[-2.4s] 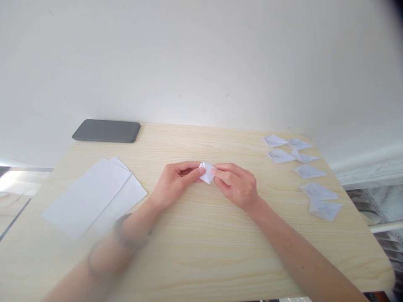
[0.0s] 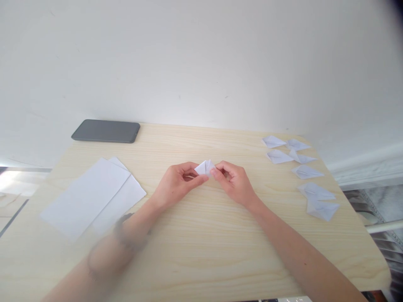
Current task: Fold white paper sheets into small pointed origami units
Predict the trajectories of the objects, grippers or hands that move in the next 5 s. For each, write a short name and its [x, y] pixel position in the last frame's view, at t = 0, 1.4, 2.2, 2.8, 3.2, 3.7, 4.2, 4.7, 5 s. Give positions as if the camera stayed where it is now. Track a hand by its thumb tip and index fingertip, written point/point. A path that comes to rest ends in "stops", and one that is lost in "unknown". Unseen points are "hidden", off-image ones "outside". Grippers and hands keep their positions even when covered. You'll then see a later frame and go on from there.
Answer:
white origami paper boat: [205, 169] [207, 174] [208, 188] [207, 181] [206, 165] [205, 170] [204, 175] stops
left hand: [208, 177]/[207, 174] [204, 170]/[205, 171] [208, 180]/[207, 185] [204, 173]/[206, 175] [190, 159]/[193, 162] [201, 179]/[204, 173] [200, 178]/[203, 177] [202, 174]/[203, 166] [202, 173]/[201, 170]
right hand: [213, 172]/[214, 179] [212, 177]/[215, 183] [212, 180]/[212, 184] [214, 175]/[213, 176] [224, 166]/[222, 165] [221, 171]/[218, 170] [213, 183]/[209, 176] [214, 176]/[215, 174] [213, 176]/[213, 174]

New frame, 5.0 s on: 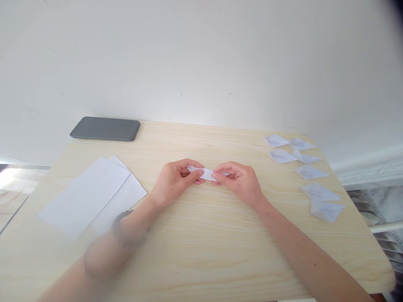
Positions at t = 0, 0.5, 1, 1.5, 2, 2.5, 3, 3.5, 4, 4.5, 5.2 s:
left hand: [204, 172]/[203, 170] [204, 181]/[211, 177] [205, 181]/[209, 177] [194, 176]/[205, 170] [201, 176]/[205, 173] [203, 179]/[206, 177] [196, 176]/[208, 172] [202, 181]/[210, 176] [203, 182]/[210, 175] [201, 177]/[204, 174] [195, 172]/[199, 167]

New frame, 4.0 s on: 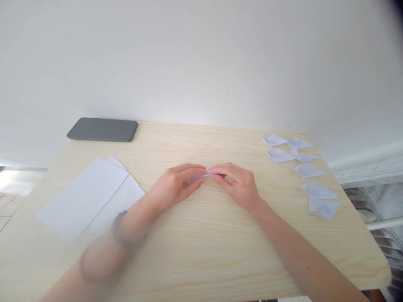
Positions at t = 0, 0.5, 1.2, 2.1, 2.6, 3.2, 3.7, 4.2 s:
left hand: [202, 181]/[208, 175] [199, 177]/[202, 174] [193, 172]/[198, 167] [196, 176]/[203, 174] [198, 176]/[201, 175] [205, 182]/[206, 178] [205, 181]/[207, 174] [208, 182]/[207, 173]

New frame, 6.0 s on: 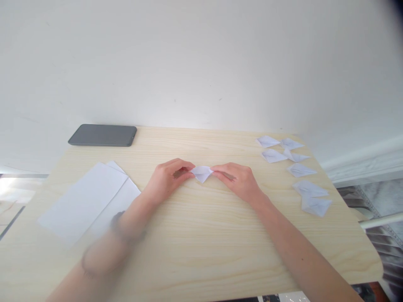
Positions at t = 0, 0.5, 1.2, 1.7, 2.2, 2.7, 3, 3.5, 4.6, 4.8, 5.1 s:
white origami paper boat: [202, 174] [225, 167] [274, 167] stops
white paper sheet: [83, 202] [83, 202] [83, 202] [83, 202] [90, 191] [102, 187] [162, 185] [201, 164] [195, 184] stops
left hand: [193, 174]/[194, 170] [199, 181]/[201, 169] [203, 187]/[205, 173] [170, 195]/[171, 176] [125, 200]/[120, 186] [109, 205]/[118, 195] [159, 194]/[173, 198] [182, 175]/[186, 163] [188, 174]/[188, 172] stops
right hand: [216, 174]/[211, 170] [243, 168]/[236, 168] [288, 169]/[283, 167] [206, 186]/[200, 185] [190, 186]/[183, 183] [190, 186]/[183, 182] [208, 170]/[203, 161] [211, 169]/[216, 150] [206, 176]/[202, 174] stops

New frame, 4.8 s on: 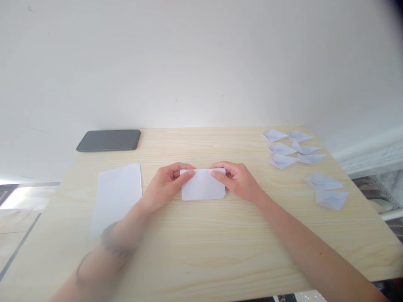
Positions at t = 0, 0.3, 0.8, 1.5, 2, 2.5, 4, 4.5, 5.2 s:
white paper sheet: [203, 185] [202, 184] [203, 184] [207, 192] [207, 198] [201, 190] [216, 188] [208, 196] [210, 192]
left hand: [195, 172]/[196, 172] [195, 171]/[195, 171] [195, 172]/[195, 171] [200, 176]/[200, 178] [201, 179]/[201, 181] [195, 173]/[194, 175] [192, 176]/[196, 181] [198, 181]/[198, 189] [194, 183]/[195, 187]
right hand: [214, 174]/[209, 174] [213, 176]/[208, 174] [213, 178]/[207, 172] [211, 177]/[208, 177] [209, 181]/[209, 184] [222, 179]/[223, 182] [222, 173]/[220, 178] [222, 180]/[224, 188] [216, 174]/[216, 182]

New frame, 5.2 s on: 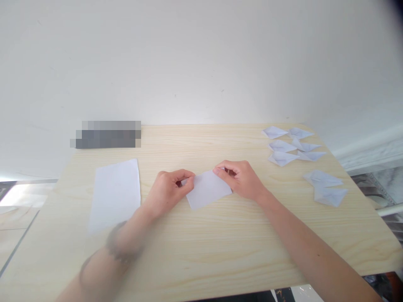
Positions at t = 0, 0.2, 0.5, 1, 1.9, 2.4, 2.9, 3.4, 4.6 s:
white paper sheet: [209, 189] [216, 179] [207, 187] [204, 179] [200, 178] [201, 178] [203, 177] [203, 176] [200, 187]
left hand: [193, 180]/[194, 184] [188, 176]/[191, 177] [192, 173]/[195, 174] [194, 179]/[197, 170] [193, 178]/[200, 163] [193, 178]/[200, 164] [195, 177]/[200, 164] [202, 178]/[199, 165] [201, 175]/[201, 173]
right hand: [216, 171]/[215, 179] [225, 162]/[225, 170] [217, 169]/[216, 175] [215, 168]/[213, 166] [217, 175]/[201, 169] [218, 176]/[202, 170] [226, 181]/[212, 178] [215, 172]/[204, 169] [213, 175]/[209, 174]

